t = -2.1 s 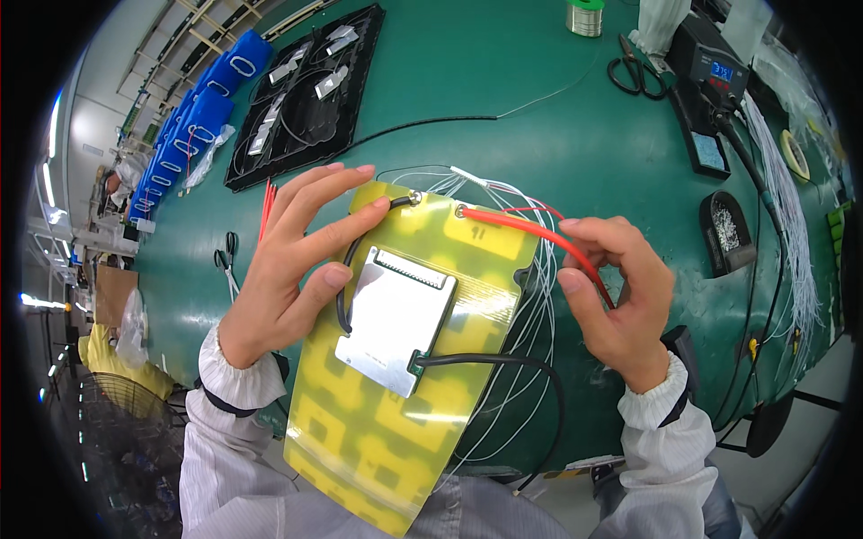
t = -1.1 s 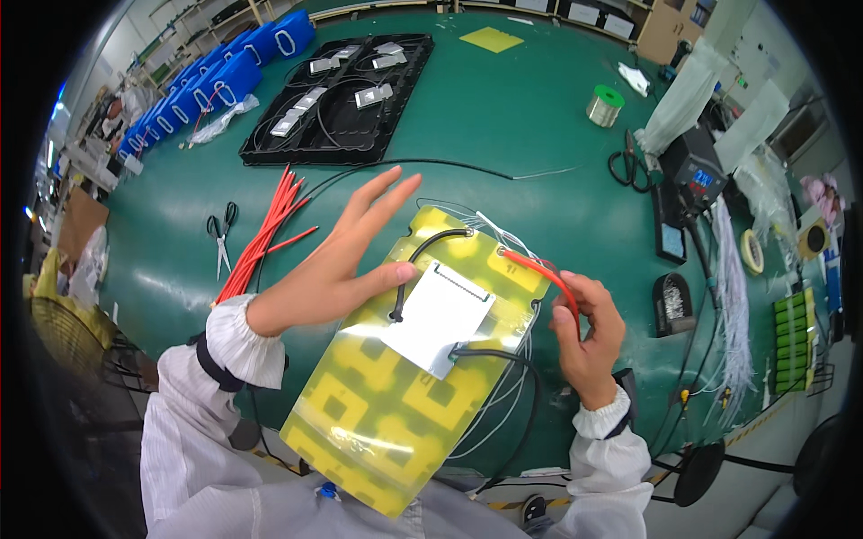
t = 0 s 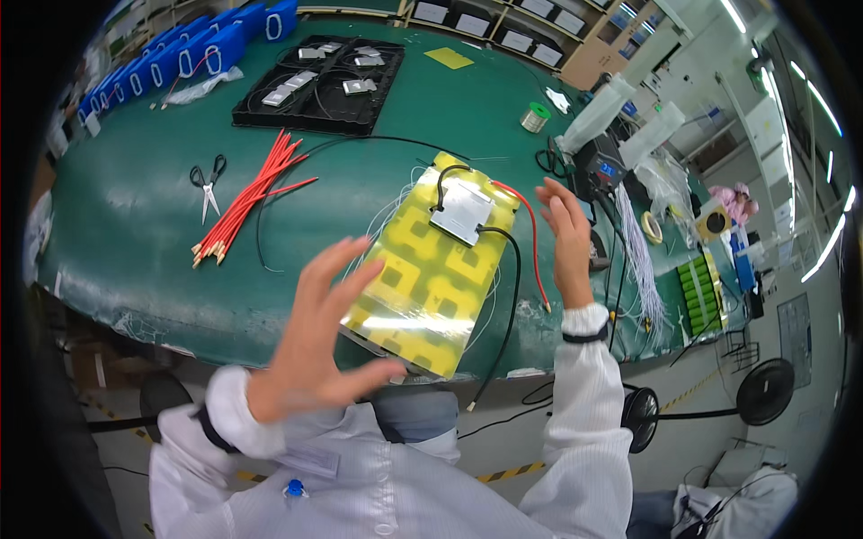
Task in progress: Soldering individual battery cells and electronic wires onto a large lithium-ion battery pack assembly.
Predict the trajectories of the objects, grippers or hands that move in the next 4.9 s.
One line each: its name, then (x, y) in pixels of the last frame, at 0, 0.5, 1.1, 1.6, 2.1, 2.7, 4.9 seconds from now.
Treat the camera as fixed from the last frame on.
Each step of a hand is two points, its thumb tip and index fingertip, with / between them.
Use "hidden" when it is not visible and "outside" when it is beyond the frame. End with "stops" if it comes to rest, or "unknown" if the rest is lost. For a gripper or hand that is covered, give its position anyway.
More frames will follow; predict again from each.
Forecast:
yellow-topped battery pack: (434, 263) (430, 252) (421, 247) (396, 224) (417, 239) (417, 274) (417, 274)
thick red battery lead: (534, 232) (500, 183) (526, 268) (355, 343) (355, 343) (355, 343) (358, 415)
left hand: (403, 369)/(403, 275) (438, 363)/(408, 311) (318, 292)/(243, 234) (313, 196)/(299, 172) (345, 235)/(353, 219) (321, 236)/(345, 218) (297, 366)/(302, 370)
right hand: (550, 200)/(537, 186) (520, 184)/(488, 184) (535, 263)/(506, 259) (478, 353)/(491, 325) (507, 303)/(482, 274) (502, 296)/(500, 274) (453, 338)/(456, 322)

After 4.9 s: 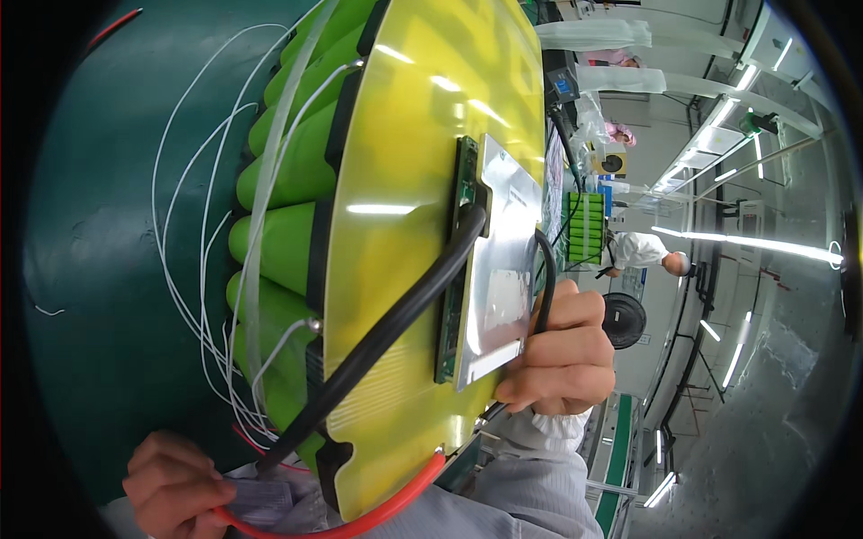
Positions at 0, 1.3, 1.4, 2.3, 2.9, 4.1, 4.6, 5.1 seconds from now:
thick red battery lead: (353, 526) (178, 386) (174, 386) (191, 396) (214, 423) (272, 337) (254, 363) (218, 379)
left hand: (229, 518)/(216, 489) (170, 441)/(174, 414) (171, 445)/(171, 413) (179, 448)/(181, 417) (175, 459)/(172, 415) (131, 370)/(158, 317) (152, 411)/(119, 385) (294, 477)/(329, 486)
right hand: (488, 412)/(494, 388) (495, 345)/(511, 345) (495, 344)/(513, 340) (506, 379)/(501, 359) (485, 392)/(504, 348) unknown

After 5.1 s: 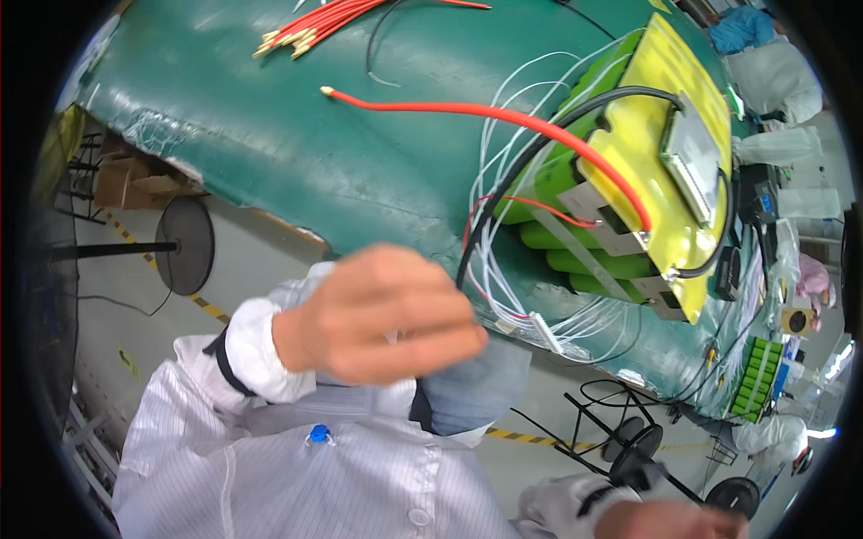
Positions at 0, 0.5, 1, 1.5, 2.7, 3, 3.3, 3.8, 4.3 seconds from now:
white multi-pin connector with wires: (546, 333) (544, 351) (583, 339) (583, 345) (574, 355) (580, 348) (571, 356) (576, 355) (576, 348)
left hand: (432, 321)/(470, 322) (500, 357)/(522, 328) (525, 366)/(532, 329) (532, 363)/(548, 331) (519, 334)/(536, 329) (530, 337)/(534, 325) (525, 336)/(533, 320) (522, 355)/(533, 339) (516, 348)/(536, 339)

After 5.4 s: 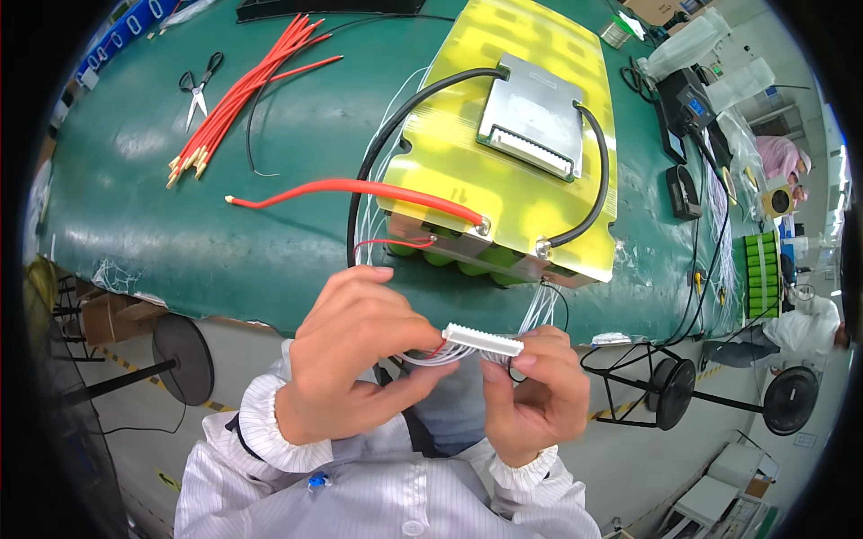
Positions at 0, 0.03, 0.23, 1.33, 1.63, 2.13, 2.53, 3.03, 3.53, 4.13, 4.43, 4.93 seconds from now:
white multi-pin connector with wires: (483, 340) (482, 341) (480, 352) (471, 358) (475, 373) (447, 363) (380, 315) (431, 242) (423, 214) (468, 224) (479, 246) (479, 212)
left hand: (436, 361)/(431, 342) (433, 360)/(429, 343) (428, 358)/(432, 343) (449, 375)/(429, 350) (447, 375)/(442, 359) (440, 371)/(429, 353) (351, 312)/(342, 296) (361, 253)/(368, 232) (342, 232)/(343, 221) (379, 253)/(386, 238) (412, 279)/(419, 260) (419, 259)/(420, 239)
right hand: (477, 357)/(522, 357) (476, 358)/(520, 357) (474, 360)/(519, 363) (472, 368)/(505, 365) (462, 375)/(468, 363) (447, 368)/(451, 356) (419, 352)/(444, 323) (481, 322)/(515, 317) (480, 304)/(515, 302) (506, 300)/(538, 301) (508, 303)/(539, 303) (507, 276)/(529, 275)

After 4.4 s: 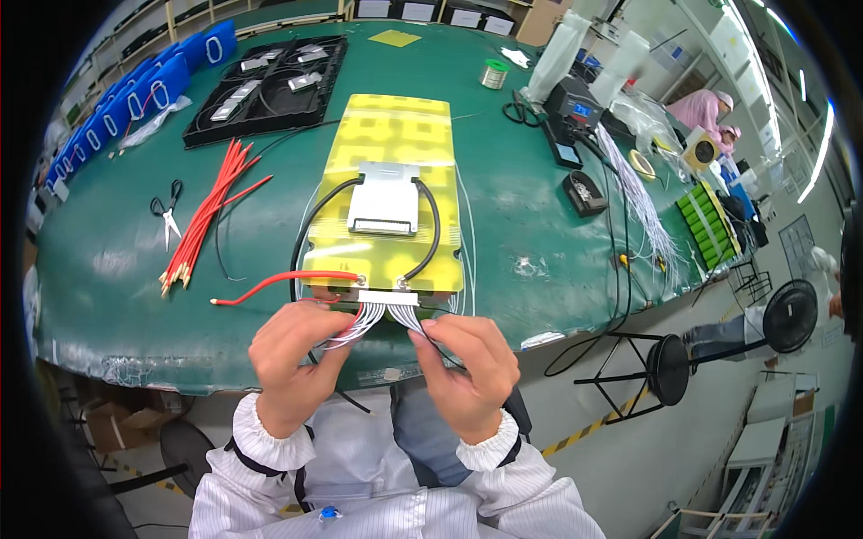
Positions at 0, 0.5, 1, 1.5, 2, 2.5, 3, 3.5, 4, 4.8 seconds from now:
white multi-pin connector with wires: (388, 298) (380, 275) (342, 255) (352, 256) (361, 258) (370, 264) (379, 256) (382, 262) (389, 290) (390, 376)
left hand: (353, 332)/(350, 316) (352, 316)/(346, 301) (301, 279)/(301, 261) (303, 280)/(305, 263) (316, 289)/(318, 274) (326, 294)/(328, 280) (342, 292)/(340, 278) (352, 301)/(345, 281) (355, 323)/(350, 307) (373, 382)/(366, 367)
right hand: (422, 332)/(438, 324) (414, 313)/(424, 307) (379, 301)/(397, 302) (390, 305)/(407, 305) (390, 306)/(406, 303) (394, 312)/(406, 309) (401, 295)/(415, 290) (403, 297)/(416, 292) (409, 324)/(422, 322) (398, 381)/(403, 368)

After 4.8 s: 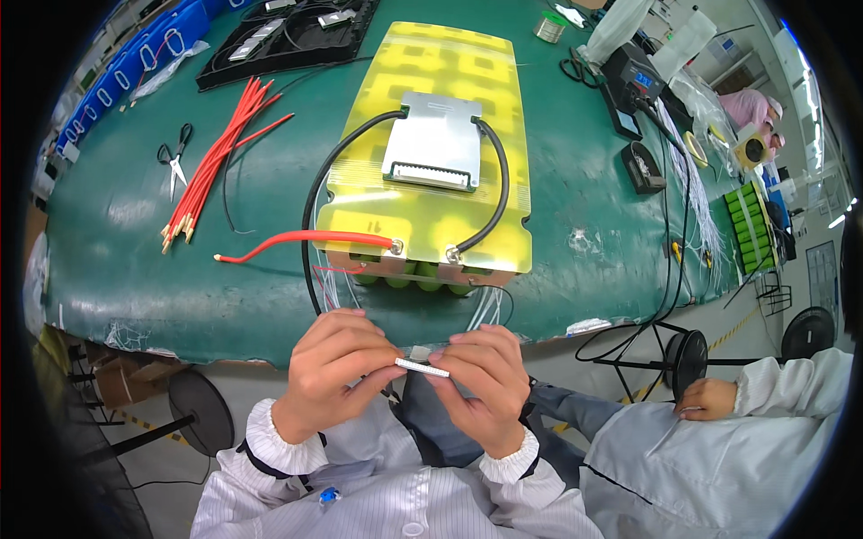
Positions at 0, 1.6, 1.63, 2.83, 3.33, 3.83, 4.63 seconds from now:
white multi-pin connector with wires: (422, 368) (424, 263) (425, 257) (443, 236) (445, 245) (450, 281) (431, 356)
left hand: (401, 373)/(395, 357) (377, 300)/(373, 275) (376, 296)/(373, 269) (381, 289)/(375, 269) (384, 301)/(377, 280) (361, 332)/(338, 300) (329, 372)/(318, 380)
right hand: (430, 373)/(438, 360) (440, 313)/(469, 303) (442, 309)/(469, 296) (475, 287)/(486, 283) (461, 295)/(483, 285) (470, 323)/(488, 320) (373, 393)/(377, 379)

